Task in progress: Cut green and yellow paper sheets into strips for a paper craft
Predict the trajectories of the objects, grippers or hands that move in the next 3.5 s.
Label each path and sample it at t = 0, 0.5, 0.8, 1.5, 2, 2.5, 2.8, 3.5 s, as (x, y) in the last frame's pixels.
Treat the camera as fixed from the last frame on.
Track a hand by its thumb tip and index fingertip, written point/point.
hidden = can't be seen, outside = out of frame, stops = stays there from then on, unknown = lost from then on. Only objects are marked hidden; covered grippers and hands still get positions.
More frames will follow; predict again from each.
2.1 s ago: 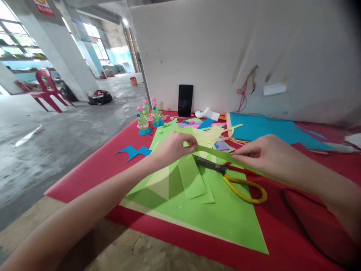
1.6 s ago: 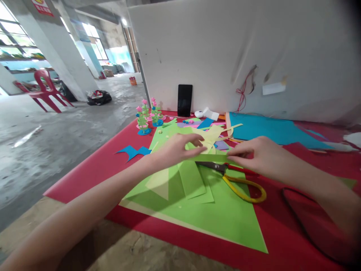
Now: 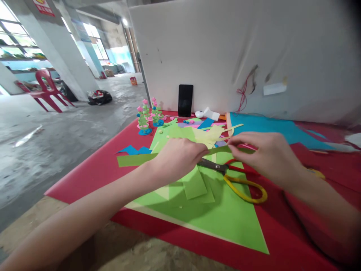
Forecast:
long green paper strip: (210, 151) (214, 154) (218, 161) (216, 160) (214, 144) (225, 140) (219, 146) (207, 159)
left hand: (207, 152)/(199, 158) (208, 154)/(202, 159) (218, 166)/(206, 165) (216, 166)/(204, 165) (206, 148)/(197, 156) (211, 148)/(206, 160) (216, 157)/(217, 143) (209, 146)/(211, 158)
right hand: (232, 147)/(229, 149) (239, 141)/(234, 140) (224, 156)/(219, 158) (218, 162)/(212, 163) (254, 129)/(251, 128) (249, 140)/(244, 128) (226, 144)/(227, 153) (224, 159)/(218, 150)

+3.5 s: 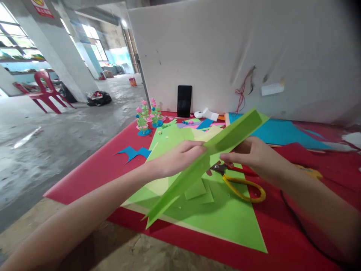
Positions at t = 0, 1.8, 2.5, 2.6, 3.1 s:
long green paper strip: (206, 160) (165, 161) (167, 166) (164, 169) (147, 158)
left hand: (207, 147)/(209, 159) (183, 170)/(182, 186) (184, 175)/(188, 168) (187, 177)/(189, 174) (173, 158)/(173, 167)
right hand: (222, 160)/(216, 150) (202, 172)/(197, 158) (200, 188)/(189, 177) (199, 182)/(190, 182) (248, 173)/(232, 168)

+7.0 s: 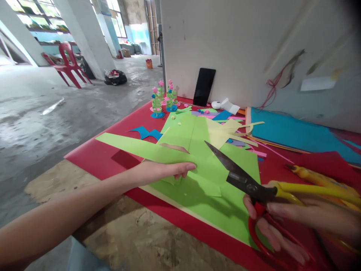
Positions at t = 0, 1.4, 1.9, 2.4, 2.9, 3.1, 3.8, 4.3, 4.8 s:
long green paper strip: (155, 152) (125, 147) (158, 208) (161, 208) (174, 204) (175, 204) (204, 206) (219, 205) (218, 204)
scissors with red and yellow handles: (268, 194) (265, 167) (244, 163) stops
left hand: (197, 166)/(184, 176) (181, 137)/(186, 137) (185, 164)/(199, 154) (190, 167)/(201, 155) (189, 169)/(202, 141) (189, 171)/(203, 142) (198, 159)/(192, 163) (194, 168)/(194, 169) (194, 166)/(192, 167)
right hand: (264, 205)/(265, 238) (252, 169)/(250, 164) (239, 164)/(234, 154) (210, 154)/(209, 152) (219, 142)/(219, 141) (220, 140)/(220, 139) (201, 144)/(201, 146) (194, 151)/(199, 159) (194, 154)/(199, 162)

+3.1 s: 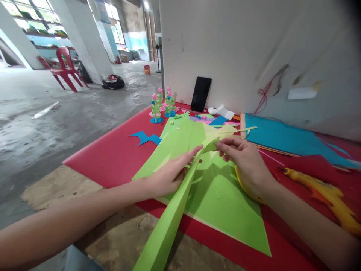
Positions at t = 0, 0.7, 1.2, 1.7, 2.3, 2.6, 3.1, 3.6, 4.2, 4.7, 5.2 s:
long green paper strip: (176, 207) (204, 207) (218, 206) (217, 205) (218, 207) (219, 203) (215, 201) (219, 201) (213, 195) (210, 192) (209, 189)
left hand: (189, 174)/(202, 147) (197, 163)/(192, 166) (193, 171)/(193, 172) (193, 170)/(192, 171) (194, 167)/(189, 169) (196, 168)/(195, 167) (196, 166)/(192, 172) (197, 167)/(195, 169) (196, 165)/(188, 171) (199, 170)/(195, 171) (197, 166)/(190, 171)
right hand: (218, 145)/(218, 144) (200, 148)/(200, 151) (194, 155)/(198, 163) (193, 158)/(198, 165) (194, 156)/(198, 163) (197, 152)/(199, 159) (198, 151)/(199, 158) (202, 147)/(203, 153) (200, 149)/(200, 157) (204, 146)/(204, 154) (201, 149)/(203, 157)

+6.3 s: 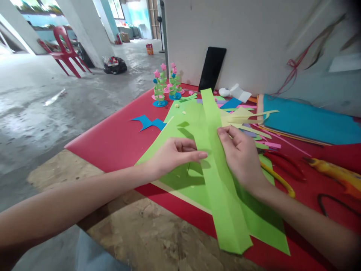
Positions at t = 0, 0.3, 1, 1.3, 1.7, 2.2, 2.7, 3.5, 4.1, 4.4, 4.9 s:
long green paper strip: (217, 173) (212, 166) (207, 154) (206, 151) (203, 147) (199, 145) (195, 136) (190, 133) stops
second green paper strip: hidden hidden hidden hidden hidden hidden hidden (205, 126) (213, 128) (227, 123) (220, 128)
right hand: (218, 129)/(217, 141) (214, 132)/(220, 149) (209, 135)/(216, 151) (212, 135)/(215, 150) (212, 136)/(215, 149) (217, 132)/(218, 147) (210, 136)/(223, 153) (215, 134)/(216, 150) (220, 132)/(220, 147) (231, 125)/(230, 139) (223, 126)/(221, 133)

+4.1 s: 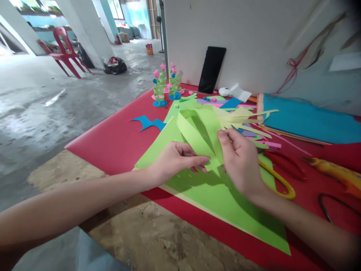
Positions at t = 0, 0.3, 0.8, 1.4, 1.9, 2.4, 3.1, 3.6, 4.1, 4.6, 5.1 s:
long green paper strip: (190, 134) (191, 133) (189, 133) (192, 133) (212, 164) (235, 117) (285, 111) (301, 117) (293, 97) (283, 68) (247, 79)
second green paper strip: (213, 128) (227, 123) (220, 128) (217, 150) (226, 170) stops
left hand: (210, 160)/(205, 164) (208, 154)/(203, 156) (206, 152)/(202, 161) (214, 166)/(206, 183) (210, 200)/(187, 205) unknown
right hand: (220, 132)/(220, 147) (231, 125)/(230, 139) (223, 126)/(221, 133) (216, 143)/(221, 123) (218, 126)/(213, 142) (295, 80)/(304, 92) (258, 124)/(254, 98) (261, 127)/(259, 90) (274, 105)/(273, 84) unknown

